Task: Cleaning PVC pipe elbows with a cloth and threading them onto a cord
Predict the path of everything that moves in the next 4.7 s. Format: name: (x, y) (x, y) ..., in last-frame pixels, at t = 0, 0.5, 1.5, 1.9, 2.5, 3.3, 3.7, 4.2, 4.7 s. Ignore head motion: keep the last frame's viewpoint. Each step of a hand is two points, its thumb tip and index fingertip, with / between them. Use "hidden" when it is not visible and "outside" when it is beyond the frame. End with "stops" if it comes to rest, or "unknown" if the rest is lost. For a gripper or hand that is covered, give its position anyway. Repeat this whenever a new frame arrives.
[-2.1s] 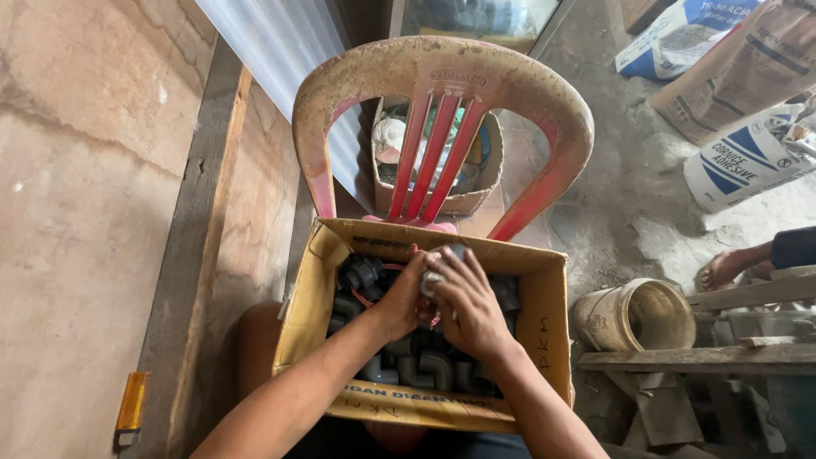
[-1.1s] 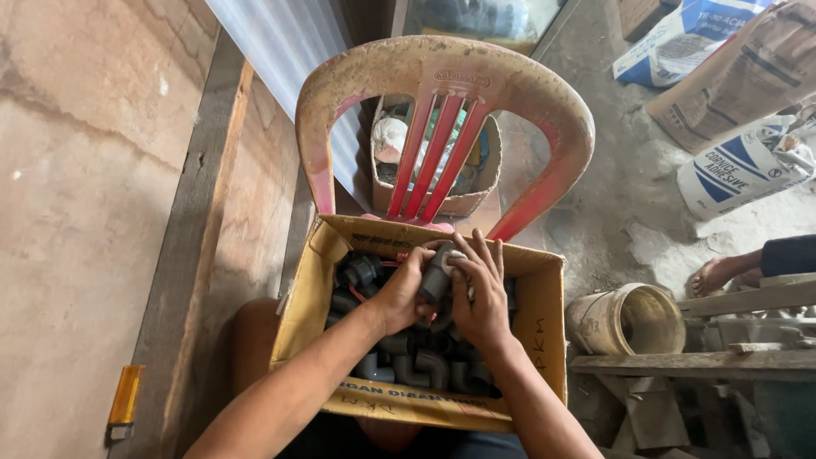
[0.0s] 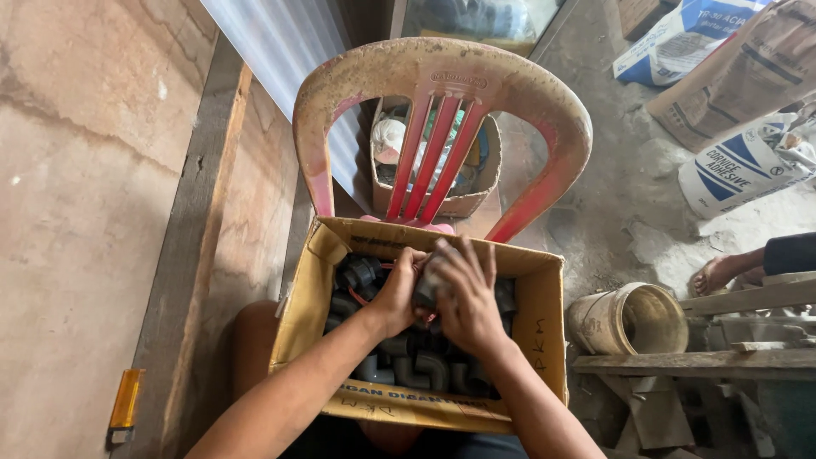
grey PVC reducer fitting: (428, 283) (431, 275) (429, 284) (435, 275) (442, 269) (434, 276) (436, 281) (447, 294) (423, 285)
white cloth: (436, 272) (423, 293) (439, 273) (422, 291) (418, 301) (445, 284) (439, 288) (481, 280) (423, 285)
red cord: (426, 319) (406, 255) (428, 312) (399, 255) (403, 253) (424, 314) (421, 320) (423, 327) (362, 299)
left hand: (432, 252)/(439, 268) (441, 245)/(444, 253) (441, 247)/(452, 244) (432, 249)/(450, 233) (440, 241)/(457, 243) (436, 249)/(450, 253) (437, 255)/(452, 255) (452, 273)/(464, 273) (410, 252)/(432, 260)
right hand: (435, 291)/(430, 264) (431, 298)/(423, 273) (438, 287)/(428, 262) (427, 298)/(417, 270) (417, 305)/(413, 271) (451, 276)/(448, 255) (435, 286)/(433, 271) (503, 259)/(496, 244) (424, 294)/(420, 262)

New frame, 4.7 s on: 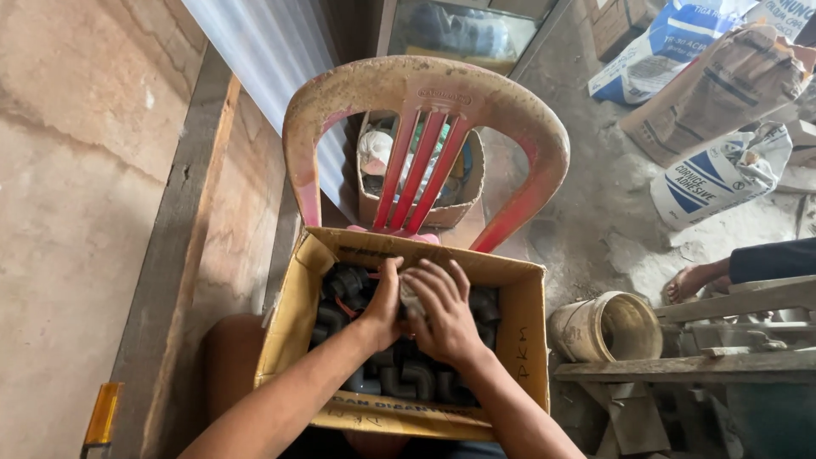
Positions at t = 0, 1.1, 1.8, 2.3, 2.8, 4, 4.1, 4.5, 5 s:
grey PVC reducer fitting: (411, 293) (440, 283) (440, 284) (440, 285) (439, 283) (447, 272) (450, 270) (442, 269) (443, 281)
white cloth: (411, 293) (451, 276) (448, 268) (448, 266) (442, 274) (460, 295) (463, 293) (454, 292) (494, 262)
red cord: (349, 309) (414, 266) (410, 258) (416, 260) (413, 260) (426, 268) (424, 279) stops
left hand: (398, 262)/(419, 270) (447, 268)/(446, 269) (444, 268)/(439, 250) (445, 267)/(437, 258) (451, 271)/(433, 255) (439, 276)/(436, 293) (445, 280)/(437, 273) (451, 283)/(442, 262) (453, 286)/(443, 273)
right hand: (411, 302)/(407, 271) (477, 274)/(442, 257) (459, 261)/(444, 264) (455, 267)/(443, 258) (467, 269)/(437, 264) (428, 292)/(449, 271) (435, 290)/(454, 271) (435, 290)/(447, 284) (520, 267)/(517, 245)

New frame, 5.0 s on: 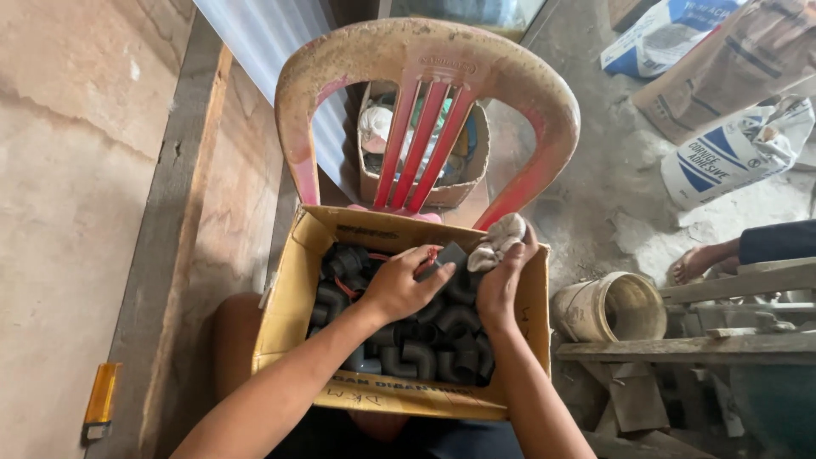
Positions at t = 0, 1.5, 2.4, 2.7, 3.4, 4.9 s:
grey PVC reducer fitting: (444, 261) (430, 271) (448, 277) (448, 277) (448, 283) (439, 259)
white cloth: (497, 242) (456, 260) (468, 264) (482, 257) (476, 257) (458, 253)
red cord: (430, 258) (411, 304) (434, 264) (421, 250) (431, 255) (414, 248)
left hand: (454, 267)/(444, 254) (431, 240)/(446, 276) (456, 287)/(442, 283) (442, 254)/(451, 280) (444, 259)/(450, 289) (433, 253)/(419, 257)
right hand: (524, 248)/(521, 225) (457, 252)/(446, 265) (474, 245)/(467, 269) (480, 246)/(471, 271) (476, 244)/(471, 272) (466, 244)/(456, 256)

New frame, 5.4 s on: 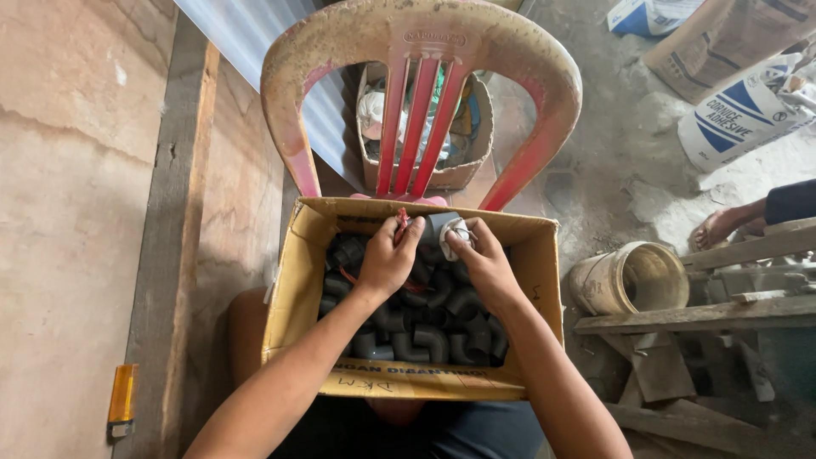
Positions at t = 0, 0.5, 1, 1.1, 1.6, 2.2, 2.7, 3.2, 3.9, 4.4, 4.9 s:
grey PVC reducer fitting: (439, 231) (442, 246) (444, 241) (444, 242) (446, 239) (448, 243) (454, 243) (453, 242) (445, 246) (440, 244) (447, 241)
white cloth: (454, 237) (465, 231) (471, 229) (472, 229) (475, 228) (474, 228) (480, 226) (481, 225) (474, 225) (467, 228) (474, 225)
red cord: (402, 223) (432, 255) (435, 256) (435, 255) (440, 254) (434, 250) (438, 252) (439, 254) (417, 281) (412, 286) (411, 230)
left hand: (420, 220)/(413, 232) (448, 257)/(431, 243) (442, 258)/(434, 232) (445, 262)/(436, 236) (452, 255)/(436, 234) (450, 258)/(438, 239) (456, 262)/(443, 234) (457, 261)/(445, 232) (430, 224)/(439, 271) (424, 226)/(439, 260) (431, 231)/(434, 252)
right hand: (450, 232)/(450, 234) (475, 220)/(464, 244) (473, 221)/(469, 243) (477, 221)/(469, 245) (476, 220)/(471, 242) (476, 217)/(471, 243) (484, 214)/(475, 239) (485, 214)/(475, 238) (477, 220)/(473, 240) (468, 224)/(466, 241) (473, 218)/(467, 240)

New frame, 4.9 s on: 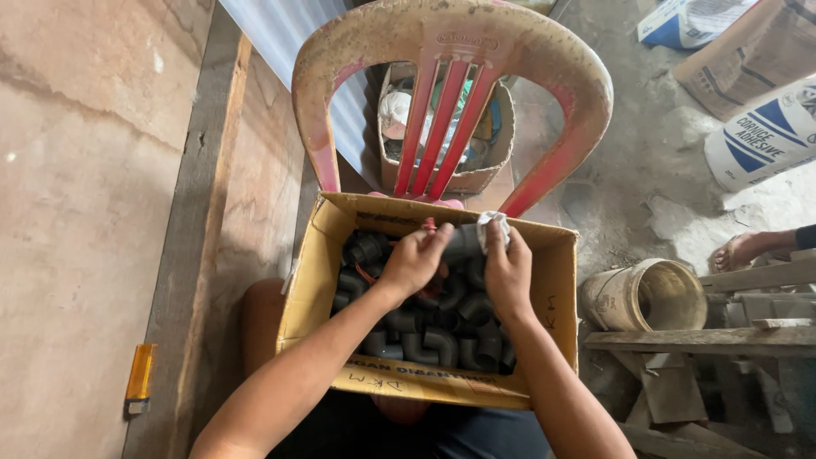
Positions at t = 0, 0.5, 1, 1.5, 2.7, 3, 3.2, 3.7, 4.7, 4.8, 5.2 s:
grey PVC reducer fitting: (464, 242) (465, 241) (425, 272) (419, 331) (455, 339) (514, 313) (534, 322) (471, 304) (428, 342) stops
white cloth: (492, 228) (491, 228) (483, 303) (458, 370) (480, 383) (504, 367) (524, 377) (460, 362) (443, 389) (446, 386) (448, 384)
red cord: (428, 229) (435, 231) (378, 264) (365, 317) (413, 325) (404, 318) (410, 321) (422, 333) (363, 314) (361, 311) (363, 307)
left hand: (449, 231)/(450, 253) (456, 231)/(450, 267) (409, 260)/(410, 273) (393, 310)/(397, 305) (405, 331)/(413, 322) (392, 317)/(400, 308) (397, 325)/(405, 317) (408, 340)/(415, 331) (410, 344)/(402, 353) (415, 345)/(414, 351) (416, 344)/(417, 338)
right hand: (492, 221)/(484, 242) (484, 226)/(489, 237) (479, 308)/(485, 294) (435, 386)/(451, 312) (467, 358)/(477, 312) (512, 340)/(538, 319) (541, 343)/(543, 335) (459, 338)/(472, 301) (427, 365)/(422, 353) (432, 357)/(425, 351) (434, 351)/(428, 342)

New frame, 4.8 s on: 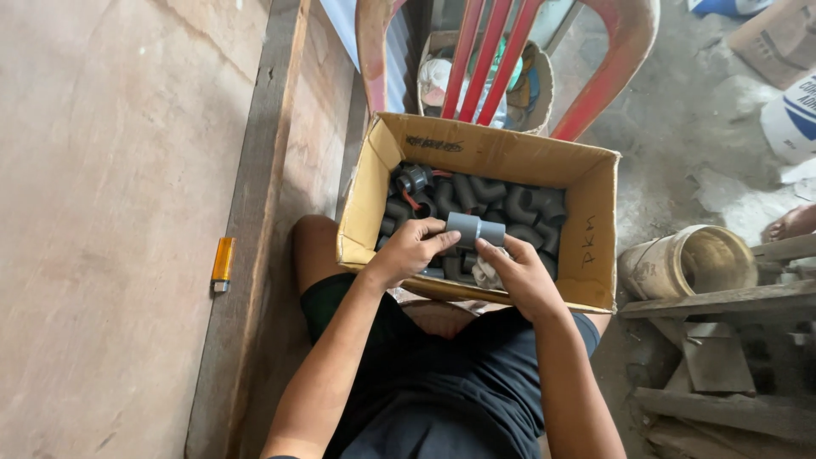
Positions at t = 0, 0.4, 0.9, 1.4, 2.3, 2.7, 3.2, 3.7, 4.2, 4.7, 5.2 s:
grey PVC reducer fitting: (476, 232) (477, 231) (482, 229) (473, 222) (453, 251) (451, 255) (441, 251) (414, 219) (408, 225) (405, 221) (396, 213)
white cloth: (488, 270) (490, 269) (494, 264) (509, 259) (433, 331) (387, 395) (380, 413) (391, 415) (385, 417) (395, 416) (442, 374)
red cord: (413, 203) (414, 203) (417, 202) (420, 209) (447, 278) (417, 304) (409, 309) (393, 297) (392, 303) (389, 302) (404, 294)
bunch of strung dark PVC fittings: (412, 180) (412, 180) (412, 180) (412, 180) (412, 180) (435, 195) (450, 211) (444, 200) (444, 196) (433, 187) (400, 178)
left hand: (460, 233)/(459, 242) (461, 235)/(462, 234) (462, 229)/(460, 232) (448, 220)/(449, 224) (454, 231)/(447, 238) (459, 236)/(444, 240) (447, 231)/(450, 242) (405, 201)/(418, 202) (401, 196)/(423, 204) (394, 191)/(413, 185) (377, 189)/(381, 179)
right hand: (476, 243)/(470, 241) (478, 239)/(472, 234) (491, 233)/(485, 224) (512, 230)/(504, 236) (433, 303)/(427, 302) (367, 384)/(366, 379) (360, 410)/(357, 398) (363, 415)/(356, 399) (359, 417)/(352, 404) (368, 415)/(364, 403) (425, 358)/(416, 346)

